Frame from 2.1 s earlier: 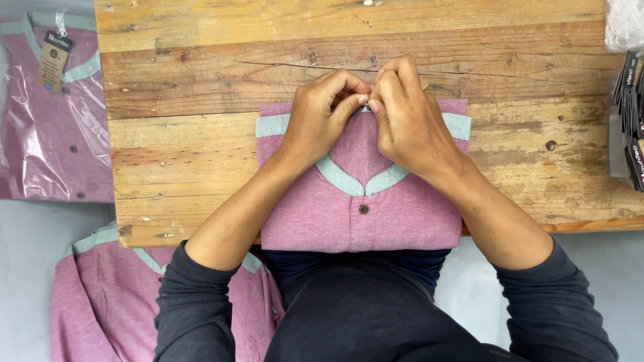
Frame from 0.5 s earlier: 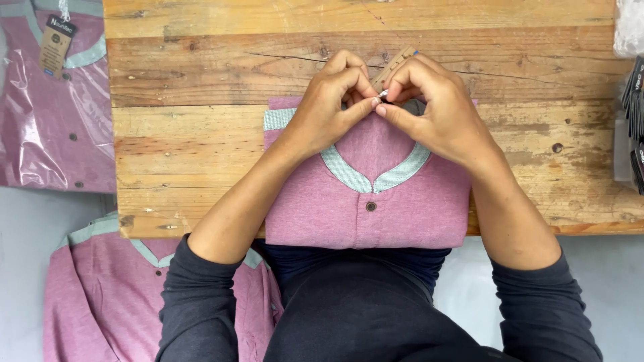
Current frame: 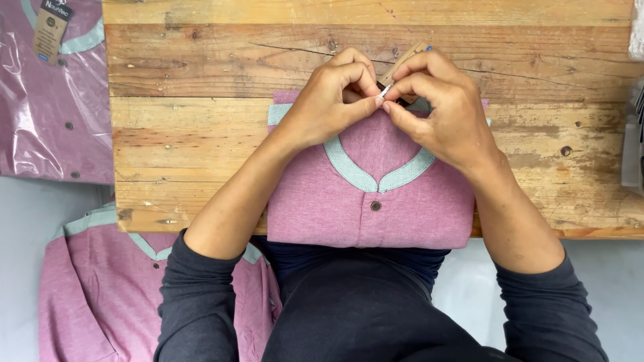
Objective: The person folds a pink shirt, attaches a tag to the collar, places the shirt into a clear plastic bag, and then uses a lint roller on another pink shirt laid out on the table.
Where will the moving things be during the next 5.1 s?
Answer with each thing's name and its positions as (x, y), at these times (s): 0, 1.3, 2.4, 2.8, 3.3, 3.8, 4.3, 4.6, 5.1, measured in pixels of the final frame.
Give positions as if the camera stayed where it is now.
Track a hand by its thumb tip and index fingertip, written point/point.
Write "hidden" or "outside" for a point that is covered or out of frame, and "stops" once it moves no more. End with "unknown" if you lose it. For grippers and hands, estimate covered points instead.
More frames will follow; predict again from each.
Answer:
left hand: (383, 101)/(374, 104) (382, 101)/(376, 104) (383, 96)/(373, 104) (381, 92)/(373, 100) (384, 95)/(374, 105) (381, 93)/(374, 101) (381, 91)/(373, 100) (382, 93)/(396, 86) (396, 107)/(388, 84)
right hand: (385, 99)/(389, 97) (390, 95)/(395, 98) (383, 99)/(389, 97) (383, 96)/(391, 98) (393, 99)/(397, 103) (397, 104)/(396, 86) (382, 89)/(391, 92) (398, 78)/(407, 78) (418, 64)/(419, 58)

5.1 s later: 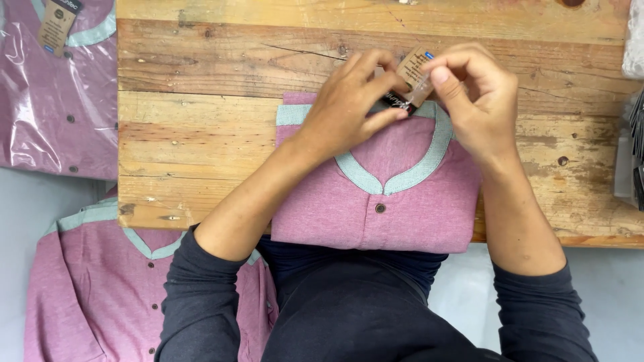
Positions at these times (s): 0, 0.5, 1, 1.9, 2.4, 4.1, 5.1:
folded pink shirt: (378, 181) (375, 184) (376, 180) (381, 133) (379, 133) (339, 107) (381, 132)
brown cardboard hang tag: (411, 80) (409, 79) (442, 129) outside (425, 9) (389, 50) (389, 50)
clear plastic zip bag: hidden hidden hidden hidden hidden (521, 340) outside
left hand: (405, 111)/(399, 89) (343, 137)/(331, 103) (323, 132)/(310, 104) outside (292, 0)/outside (312, 27)/(287, 43) (386, 65)/(391, 49)
right hand: (430, 70)/(431, 64) (439, 93)/(411, 55) (481, 139)/(487, 159) (480, 8)/outside (419, 19)/(410, 13) (547, 304)/(572, 304) outside

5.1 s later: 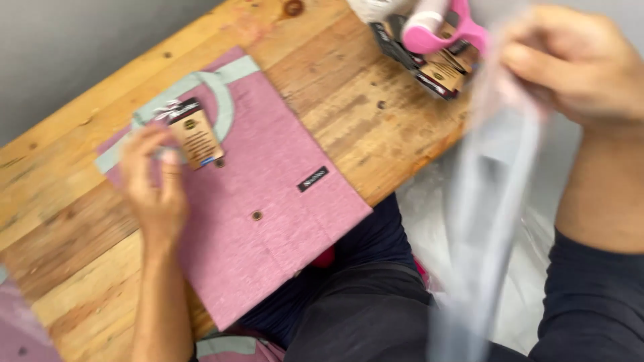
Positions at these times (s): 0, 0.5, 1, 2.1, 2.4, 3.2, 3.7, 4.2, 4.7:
folded pink shirt: (236, 191) (236, 191) (236, 191) (236, 191) (236, 191) (236, 191) (276, 157) (277, 165) (271, 172)
clear plastic zip bag: (488, 191) (229, 166) (0, 235) (135, 230) (129, 237) (119, 239) (116, 220) (83, 229) (83, 229)
left hand: (169, 152)/(171, 138) (103, 231)/(109, 228) outside outside/(108, 291) (172, 299)/(144, 282) (176, 310)/(143, 283) (192, 300)/(176, 273) (270, 273)/(244, 245) (329, 218)/(344, 192)

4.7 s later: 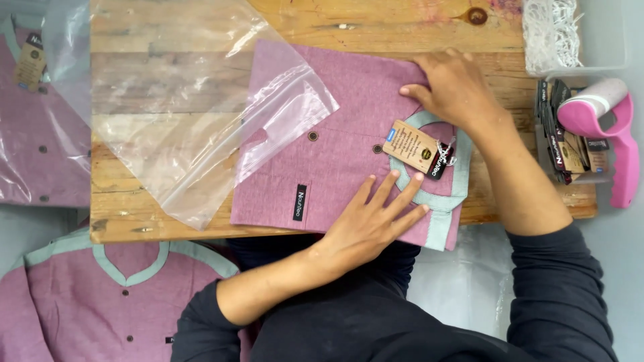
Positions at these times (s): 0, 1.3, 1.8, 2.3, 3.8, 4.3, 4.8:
folded pink shirt: (347, 146) (445, 126) (424, 163) (405, 196) (321, 62) (337, 92) (324, 79)
brown cardboard hang tag: (417, 149) (491, 153) (488, 186) (485, 218) hidden hidden hidden
clear plastic zip bag: (186, 96) (203, 98) (213, 109) (211, 104) (349, 105) (346, 108) (337, 101)
left hand: (393, 219)/(425, 205) (200, 216)/(219, 209) (235, 189)/(232, 190) (202, 180)/(205, 170) (412, 253)/(445, 243) (389, 249)/(417, 236) (386, 252)/(413, 239)
right hand: (399, 94)/(417, 70) (535, 166)/(516, 169) unknown

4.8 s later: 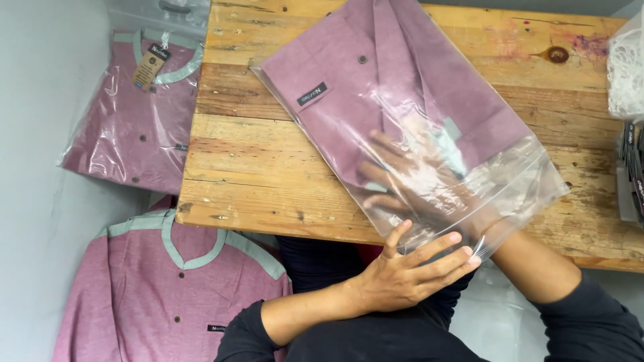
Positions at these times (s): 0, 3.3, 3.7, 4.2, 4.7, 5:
folded pink shirt: (394, 101) (378, 104) stops
brown cardboard hang tag: hidden (469, 137) (457, 140) (437, 129) (384, 138) (392, 140)
clear plastic zip bag: (411, 121) (405, 136) (400, 137) stops
left hand: (447, 269)/(476, 260) (280, 109)/(254, 73) (289, 122)/(271, 91) (295, 120)/(286, 97) (286, 120)/(277, 104) (290, 117)/(281, 100)
right hand: (418, 142)/(375, 139) (404, 212)/(404, 168) (421, 202)/(440, 171) (416, 183)/(429, 149) (392, 187)/(389, 157) (408, 212)/(394, 195)

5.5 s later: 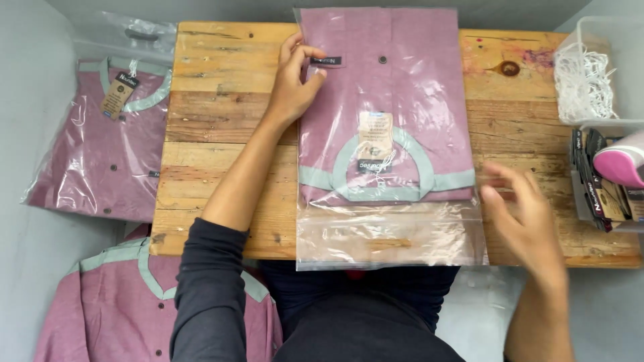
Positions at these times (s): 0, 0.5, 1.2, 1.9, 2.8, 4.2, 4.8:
folded pink shirt: (384, 106) (382, 123) (384, 130) stops
clear plastic zip bag: (386, 139) (381, 157) stops
left hand: (321, 74)/(322, 61) (315, 119)/(316, 96) (375, 71)/(373, 39) (377, 73)/(365, 37) (386, 216)/(412, 204) (427, 270)/(451, 232) (393, 275)/(396, 227)
right hand: (480, 198)/(478, 174) (480, 204)/(467, 186) (368, 64)/(384, 29) (401, 106)/(419, 71) (429, 220)/(423, 186) (453, 225)/(447, 192) (452, 227)/(447, 194)

